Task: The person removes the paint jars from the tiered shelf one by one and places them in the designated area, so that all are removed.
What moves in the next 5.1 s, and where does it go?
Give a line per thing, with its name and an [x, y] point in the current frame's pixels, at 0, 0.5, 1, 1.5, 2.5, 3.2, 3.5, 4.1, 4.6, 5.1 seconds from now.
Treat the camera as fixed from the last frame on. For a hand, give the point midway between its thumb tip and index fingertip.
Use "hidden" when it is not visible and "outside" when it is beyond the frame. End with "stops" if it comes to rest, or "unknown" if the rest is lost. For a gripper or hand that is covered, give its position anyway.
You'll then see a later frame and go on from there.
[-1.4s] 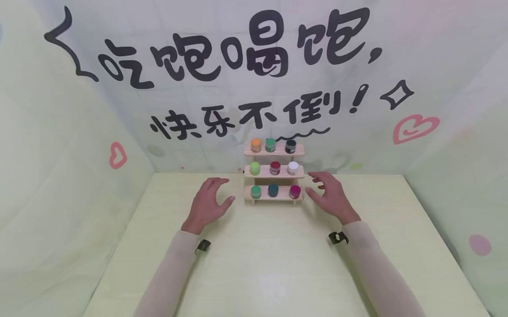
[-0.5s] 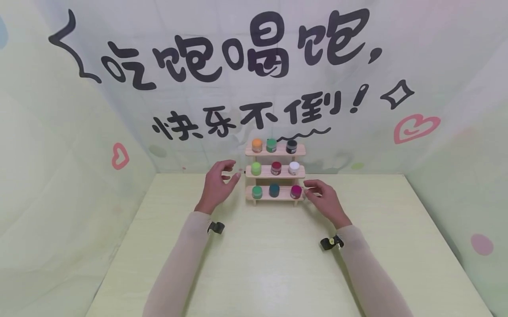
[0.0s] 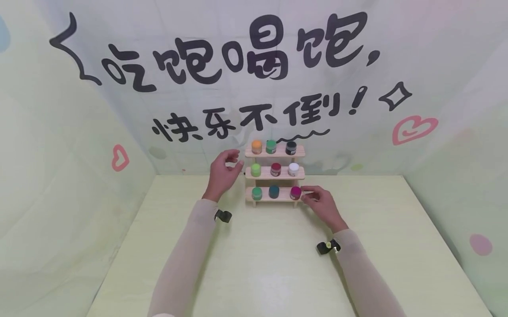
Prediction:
orange paint jar: [257, 147] [257, 147] [257, 147] [257, 147] [250, 148] [234, 160] [230, 166] [227, 180] [224, 187] [219, 191]
left hand: [241, 156] [247, 148] [251, 145] [256, 146] [252, 145] [235, 158] [232, 165] [228, 179] [225, 187] [219, 190]

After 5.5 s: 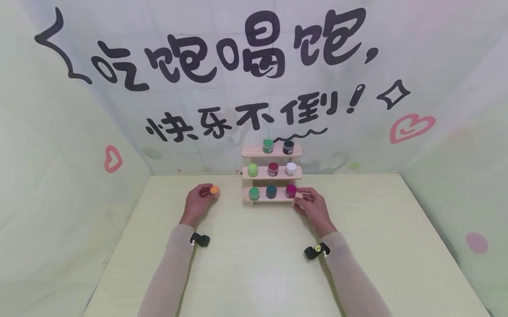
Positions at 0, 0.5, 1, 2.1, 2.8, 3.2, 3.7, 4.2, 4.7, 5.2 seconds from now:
green paint jar: [268, 146] [268, 146] [268, 146] [268, 146] [268, 146] [267, 147] [264, 147] [258, 151] [247, 156] [234, 165]
left hand: [215, 191] [210, 184] [213, 164] [255, 143] [268, 144] [269, 146] [267, 145] [260, 149] [248, 154] [235, 162]

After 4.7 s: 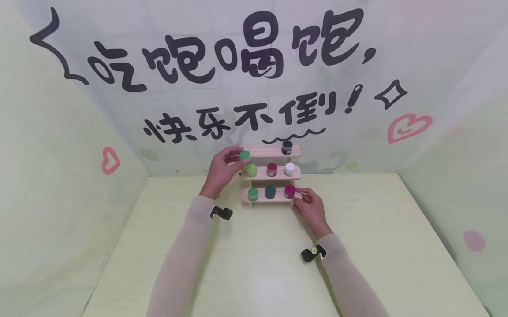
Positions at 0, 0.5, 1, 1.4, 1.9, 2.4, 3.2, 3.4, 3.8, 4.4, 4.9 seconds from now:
green paint jar: [245, 157] [233, 165] [222, 174] [213, 182] [202, 188] [196, 192] stops
left hand: [246, 154] [233, 163] [223, 173] [213, 179] [200, 186] [194, 190] [194, 191] [192, 188] [192, 181] [205, 170] [221, 164]

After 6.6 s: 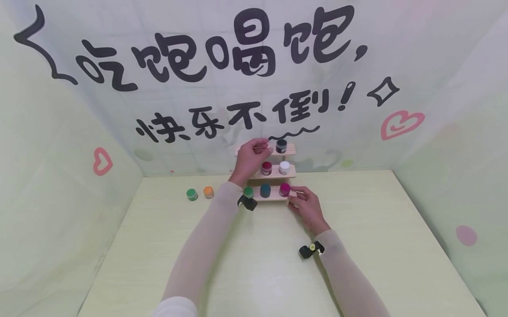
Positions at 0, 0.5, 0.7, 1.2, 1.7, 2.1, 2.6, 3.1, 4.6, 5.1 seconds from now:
black paint jar: [282, 146] [282, 146] [282, 145] [282, 146] [280, 148] [271, 152] [257, 156] [239, 160] [188, 185] [177, 190]
left hand: [272, 145] [280, 143] [283, 144] [283, 145] [281, 148] [273, 149] [259, 155] [239, 159] [187, 183] [175, 188]

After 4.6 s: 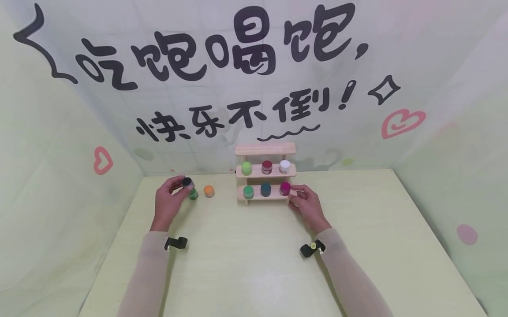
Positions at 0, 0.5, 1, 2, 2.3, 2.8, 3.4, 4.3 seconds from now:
black paint jar: [188, 184] [177, 189] [175, 196] stops
left hand: [188, 182] [176, 187] [173, 195] [173, 195] [170, 193] [173, 180] [201, 173] [239, 165]

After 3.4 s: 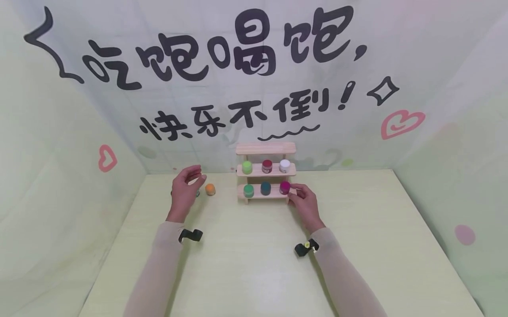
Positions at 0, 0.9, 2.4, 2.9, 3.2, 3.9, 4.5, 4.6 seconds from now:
lime green paint jar: [247, 166] [247, 166] [242, 167] [236, 171] [232, 174] [220, 187] [211, 199] [210, 200]
left hand: [202, 171] [239, 164] [245, 165] [238, 170] [234, 172] [222, 186] [212, 198] [211, 199]

